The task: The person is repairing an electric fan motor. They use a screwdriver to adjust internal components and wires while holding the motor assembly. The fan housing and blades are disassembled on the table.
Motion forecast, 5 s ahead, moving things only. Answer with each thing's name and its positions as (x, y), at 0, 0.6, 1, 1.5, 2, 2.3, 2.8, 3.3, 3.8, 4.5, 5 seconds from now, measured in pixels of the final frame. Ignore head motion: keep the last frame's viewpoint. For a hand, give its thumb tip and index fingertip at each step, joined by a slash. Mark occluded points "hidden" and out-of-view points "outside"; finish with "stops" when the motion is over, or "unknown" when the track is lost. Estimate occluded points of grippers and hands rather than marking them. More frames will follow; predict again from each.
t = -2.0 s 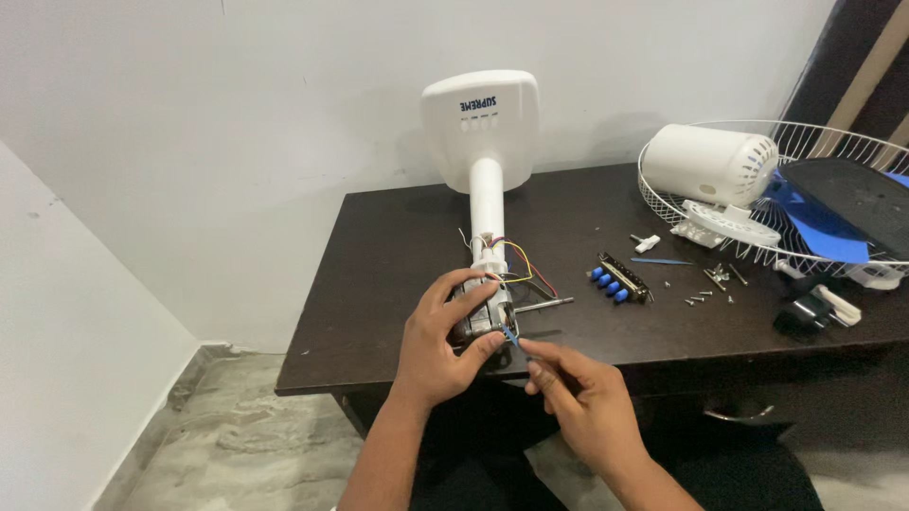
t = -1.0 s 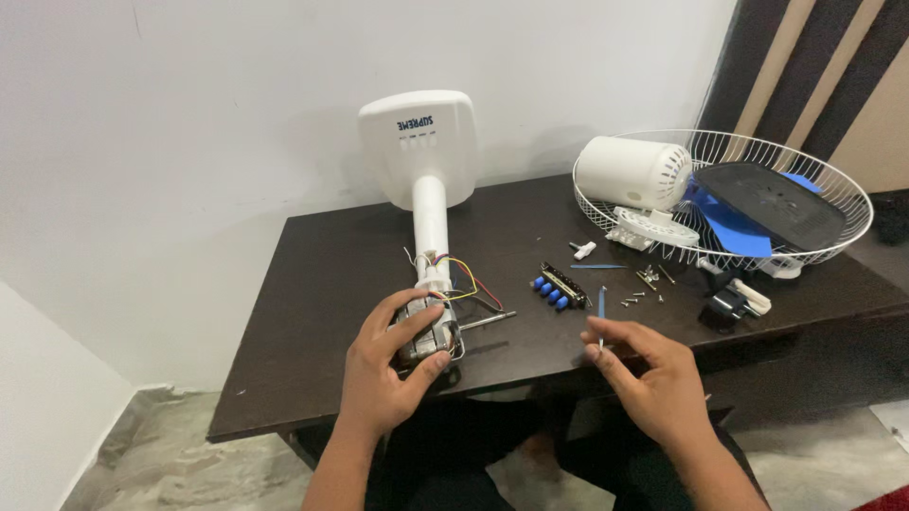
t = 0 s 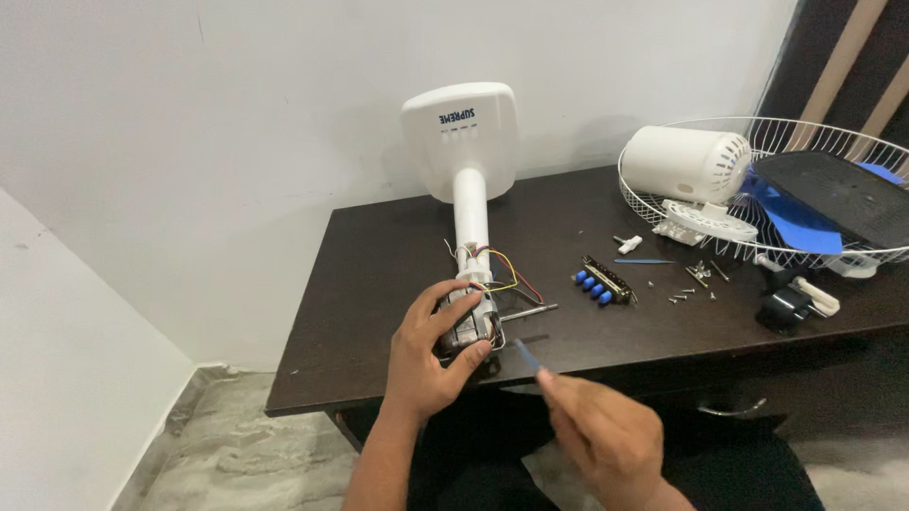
thin blue flat-bladed tool: (530, 358) (504, 361) (503, 359) (503, 358) (502, 357) (505, 360) (506, 349) (492, 336) hidden hidden hidden
right hand: (551, 398)/(548, 367) (528, 403)/(516, 369) (524, 404)/(514, 367) (525, 404)/(515, 368) (522, 407)/(512, 370) (527, 405)/(516, 366) (533, 373)/(517, 351) (506, 328)/(500, 324) (490, 333)/(482, 327) (496, 328)/(482, 324) (492, 326)/(478, 320)

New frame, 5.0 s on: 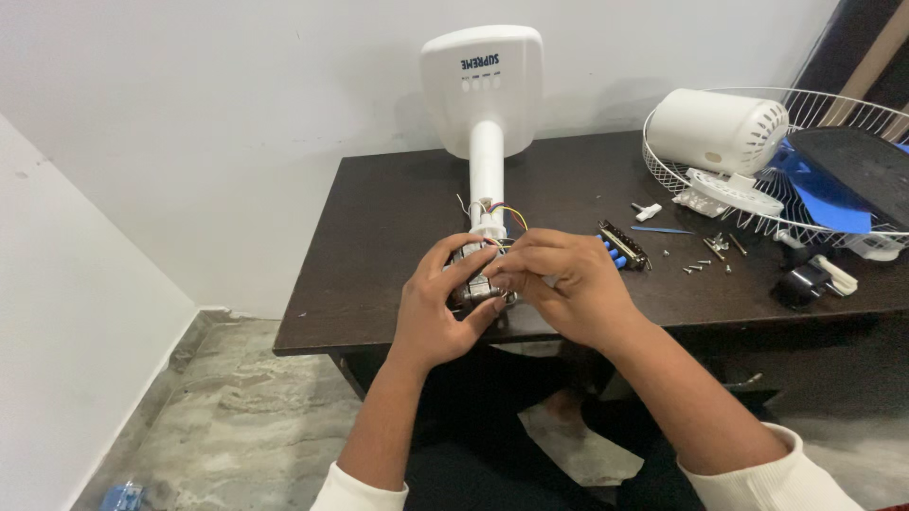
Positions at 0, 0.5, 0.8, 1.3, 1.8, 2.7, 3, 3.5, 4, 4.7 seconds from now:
thin blue flat-bladed tool: hidden hidden hidden hidden hidden (537, 298) (529, 301) (543, 297) (517, 301) (497, 309)
left hand: (506, 305)/(496, 251) (514, 308)/(497, 253) (515, 310)/(496, 256) (515, 309)/(450, 215) (513, 311)/(468, 228) (512, 309)/(484, 244) (507, 305)/(493, 253) (504, 306)/(490, 254) (500, 306)/(482, 253) (486, 295)/(471, 251)
right hand: (507, 278)/(493, 270) (500, 278)/(492, 266) (495, 272)/(491, 259) (490, 251)/(484, 242) (501, 245)/(499, 237) (544, 312)/(551, 303) (536, 312)/(543, 292) (562, 297)/(556, 290) (539, 314)/(525, 298) (513, 330)/(502, 312)

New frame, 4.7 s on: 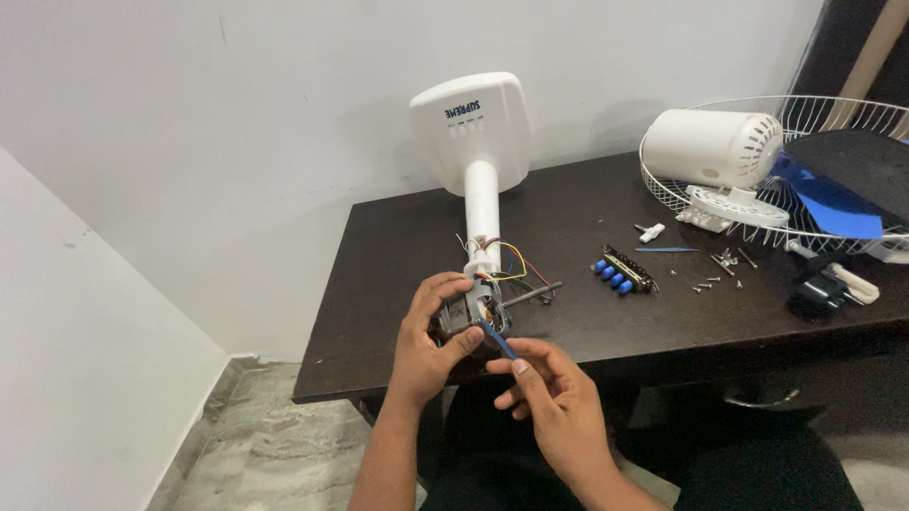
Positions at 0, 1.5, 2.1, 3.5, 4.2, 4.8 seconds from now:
left hand: (487, 332)/(470, 290) (500, 362)/(485, 287) (503, 349)/(485, 288) stops

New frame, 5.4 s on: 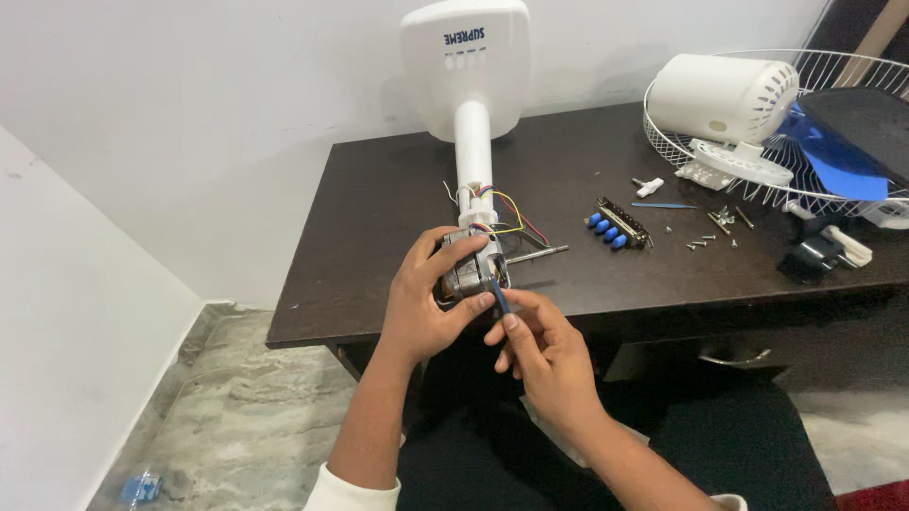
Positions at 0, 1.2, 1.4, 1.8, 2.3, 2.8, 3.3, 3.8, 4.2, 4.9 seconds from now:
thin blue flat-bladed tool: (501, 301) (494, 288) (493, 288) (493, 289) (490, 290) (490, 287) (497, 293) stops
right hand: (507, 320)/(497, 296) (503, 304)/(505, 302) (502, 302)/(498, 300) (498, 306)/(489, 309) (495, 307)/(487, 306) (498, 309)/(490, 305) (502, 306)/(497, 303) (496, 309)/(485, 311) stops

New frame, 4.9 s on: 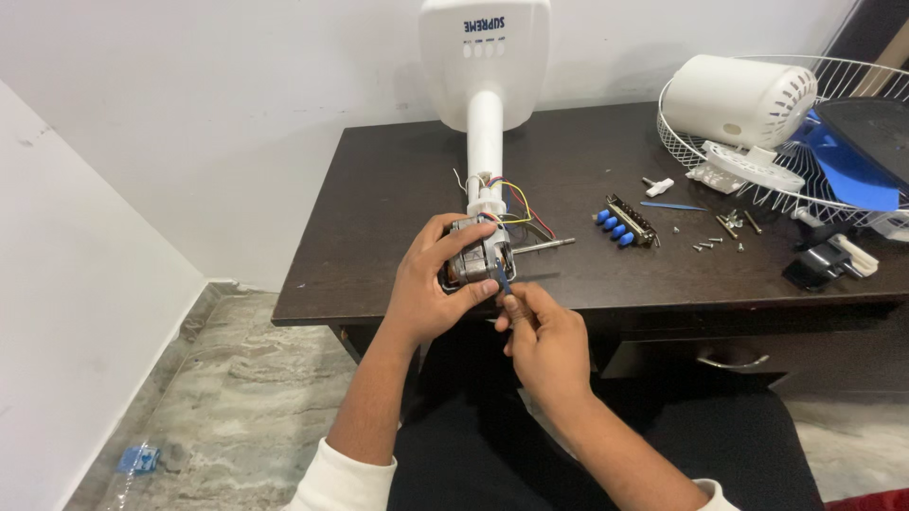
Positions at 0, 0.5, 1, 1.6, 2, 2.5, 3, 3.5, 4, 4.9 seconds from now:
thin blue flat-bladed tool: (503, 282) (503, 281) (503, 282) (504, 281) (504, 278) (550, 269) (518, 276) (479, 260) (485, 261) (490, 260)
left hand: (499, 288)/(492, 229) (497, 289)/(492, 228) (489, 301)/(493, 230) (491, 299)/(492, 227) (494, 298)/(491, 227) (507, 280)/(488, 226) (471, 276)/(469, 222) (464, 282)/(466, 225) (467, 284)/(466, 226) (472, 289)/(469, 230)
right hand: (503, 301)/(493, 299) (503, 299)/(494, 306) (501, 303)/(490, 313) (503, 299)/(488, 315) (510, 294)/(495, 309) (554, 284)/(542, 271) (541, 284)/(537, 271) (503, 274)/(493, 255) (510, 275)/(498, 257) (507, 276)/(499, 260)

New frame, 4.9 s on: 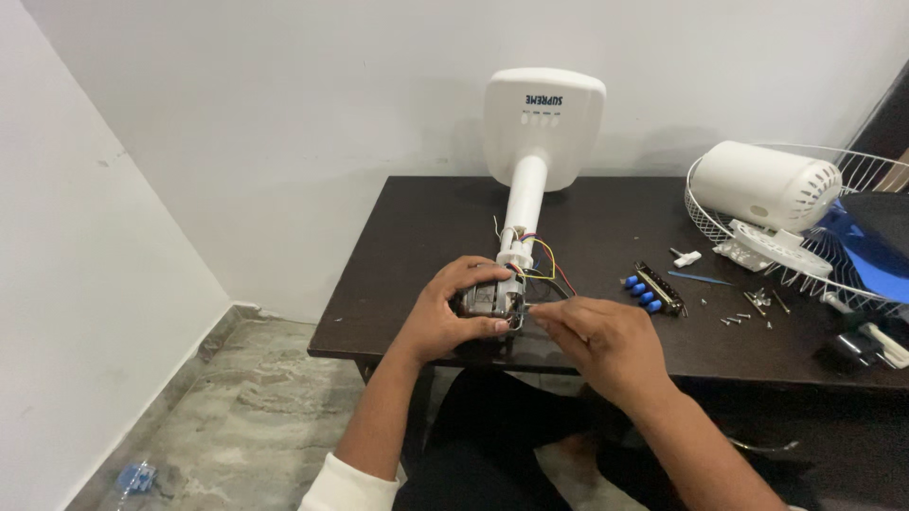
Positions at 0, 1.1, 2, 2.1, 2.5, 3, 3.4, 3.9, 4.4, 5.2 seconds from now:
white fan stand with exposed motor: (524, 207) (522, 209) (529, 199) (529, 197) (525, 205) (526, 196) (514, 200) (507, 203) (522, 197) (542, 189)
thin blue flat-bladed tool: (525, 308) (524, 327) (533, 313) (549, 305) (549, 284) (551, 259) (547, 267) (549, 268) hidden hidden
left hand: (505, 334)/(507, 277) (517, 350)/(513, 263) (517, 343)/(511, 254) (517, 339)/(509, 251) (518, 342)/(499, 257) (508, 339)/(495, 263) (519, 343)/(502, 261) (518, 346)/(506, 258) (495, 326)/(485, 257) (490, 294)/(466, 245)
right hand: (541, 325)/(535, 309) (533, 326)/(534, 343) (539, 321)/(549, 339) (567, 307)/(562, 311) (614, 320)/(605, 304) (524, 349)/(534, 261) (534, 347)/(535, 271) (530, 349)/(540, 271) (526, 336)/(542, 273) (579, 306)/(561, 274)

